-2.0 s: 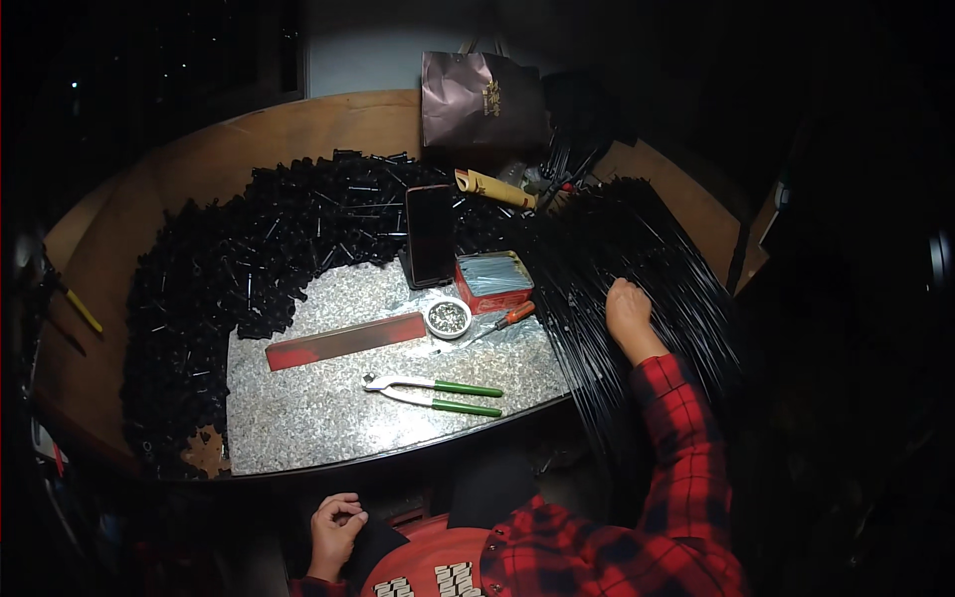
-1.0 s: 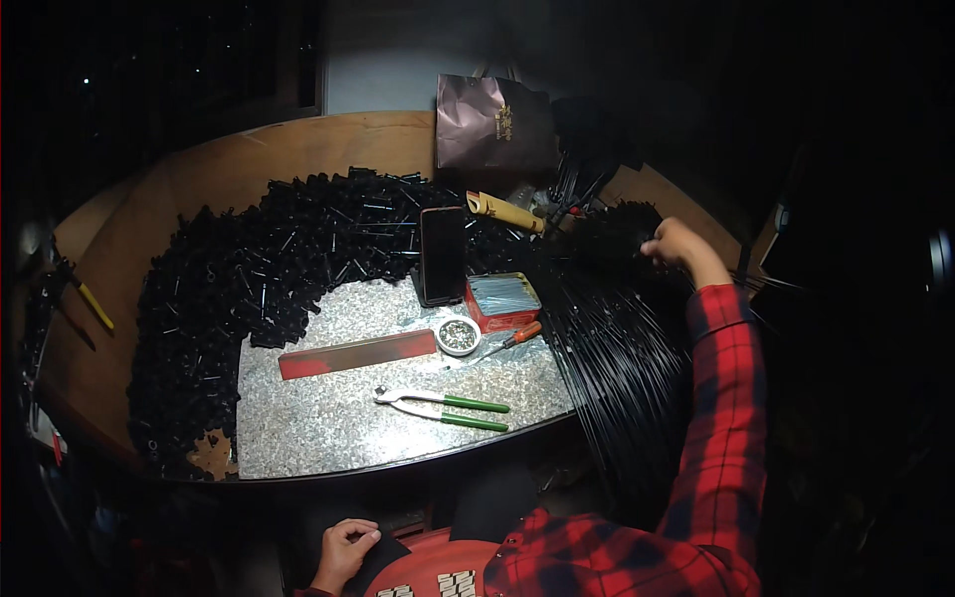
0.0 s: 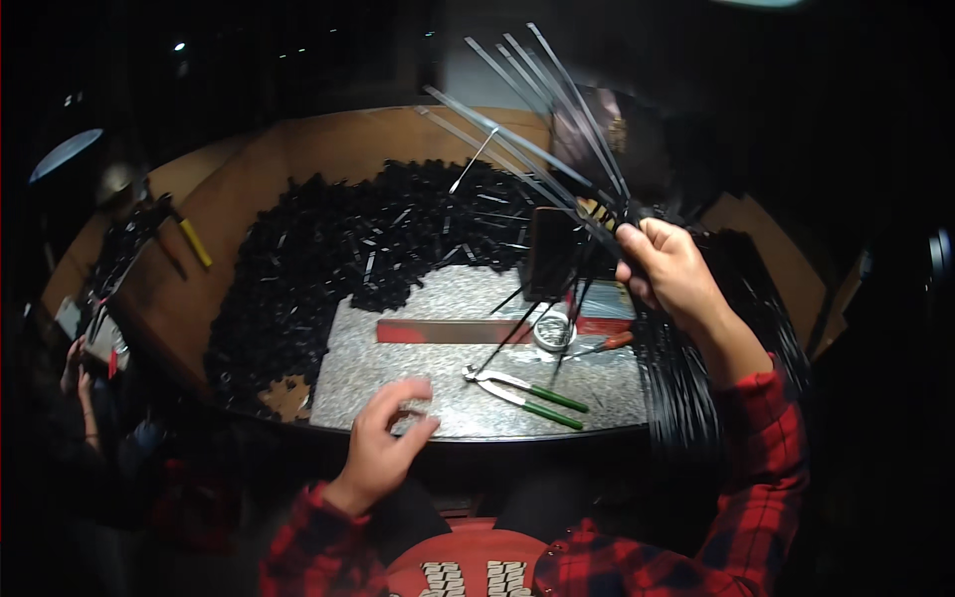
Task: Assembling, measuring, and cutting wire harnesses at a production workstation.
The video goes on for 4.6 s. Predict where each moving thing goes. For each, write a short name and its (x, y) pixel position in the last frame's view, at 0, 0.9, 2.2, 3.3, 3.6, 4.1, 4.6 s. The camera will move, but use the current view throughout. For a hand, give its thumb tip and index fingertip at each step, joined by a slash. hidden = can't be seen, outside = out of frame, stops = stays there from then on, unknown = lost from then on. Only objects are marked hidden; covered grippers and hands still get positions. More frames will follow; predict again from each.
bundle of black metal ribs: (597, 201) (439, 303) (425, 394) (442, 381) (432, 382) (441, 372) (439, 374)
single black metal rib: hidden hidden hidden (479, 435) (553, 369) (681, 297) hidden
left hand: (433, 426)/(430, 395) (428, 406)/(330, 295) (433, 421)/(461, 391) (460, 449)/(459, 395) (457, 458)/(449, 398) (459, 452)/(460, 399) (457, 458)/(452, 398)
right hand: (626, 227)/(630, 254) (468, 337)/(472, 348) (466, 474)/(475, 480) (478, 446)/(482, 439) (577, 359)/(574, 357) (689, 306)/(692, 297) (624, 304)/(625, 307)

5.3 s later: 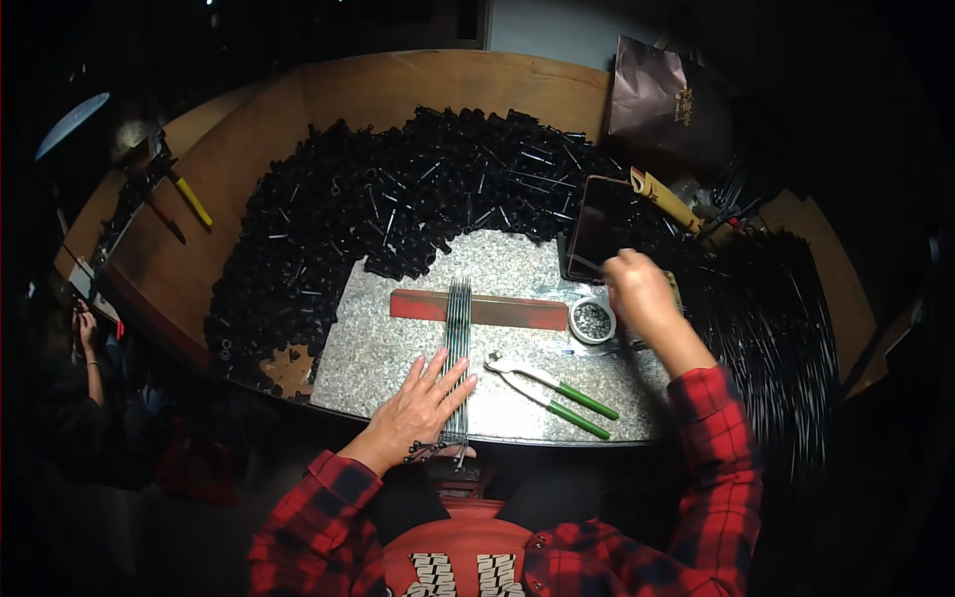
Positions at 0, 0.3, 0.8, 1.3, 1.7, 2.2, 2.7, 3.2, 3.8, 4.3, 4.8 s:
short thin silver wire: (591, 264) (489, 296) (485, 296) (486, 296) (485, 294) (484, 293) (481, 293) (494, 294) (488, 294) stops
left hand: (466, 434)/(475, 379) (473, 449)/(469, 378) (471, 454)/(462, 380) (471, 453)/(464, 381) (470, 453)/(464, 380) (473, 450)/(463, 378) (472, 451)/(461, 378) (472, 452)/(464, 380) (467, 444)/(466, 379) (470, 446)/(467, 379) (447, 431)/(469, 377)
right hand: (621, 281)/(613, 273) (513, 302)/(502, 290) (514, 299)/(500, 286) (515, 300)/(498, 283) (512, 298)/(502, 288) (515, 301)/(495, 283) (513, 300)/(497, 285) (521, 290)/(515, 289) (511, 297)/(506, 294) (507, 290)/(501, 288) (505, 286)/(500, 286)

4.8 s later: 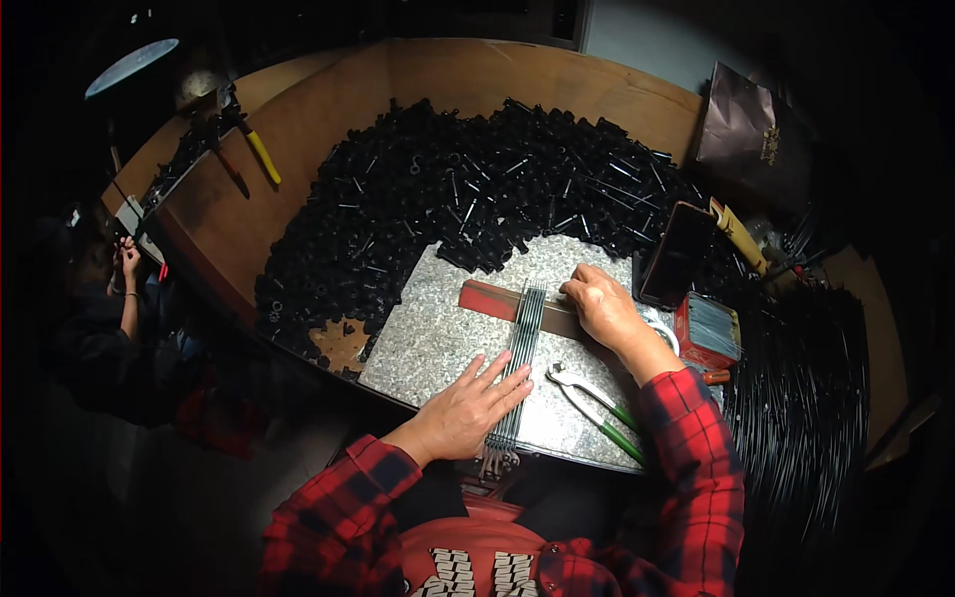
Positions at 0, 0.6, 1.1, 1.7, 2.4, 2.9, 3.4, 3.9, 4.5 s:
short thin silver wire: hidden hidden hidden (717, 327) (625, 287) (553, 301) (552, 299) (549, 297) (545, 294)
left hand: (493, 432)/(528, 382) (498, 449)/(529, 383) (500, 451)/(535, 391) (518, 458)/(530, 390) (505, 439)/(527, 389) (510, 433)/(524, 388) (509, 433)/(525, 388) (502, 421)/(524, 387) (508, 428)/(525, 388)
right hand: (577, 296)/(572, 295) (574, 303)/(571, 300) (610, 288)/(609, 275) (725, 337)/(728, 335) (654, 307)/(641, 292) (578, 305)/(565, 288) (577, 303)/(562, 285) (572, 301)/(559, 286) (566, 299)/(557, 288)

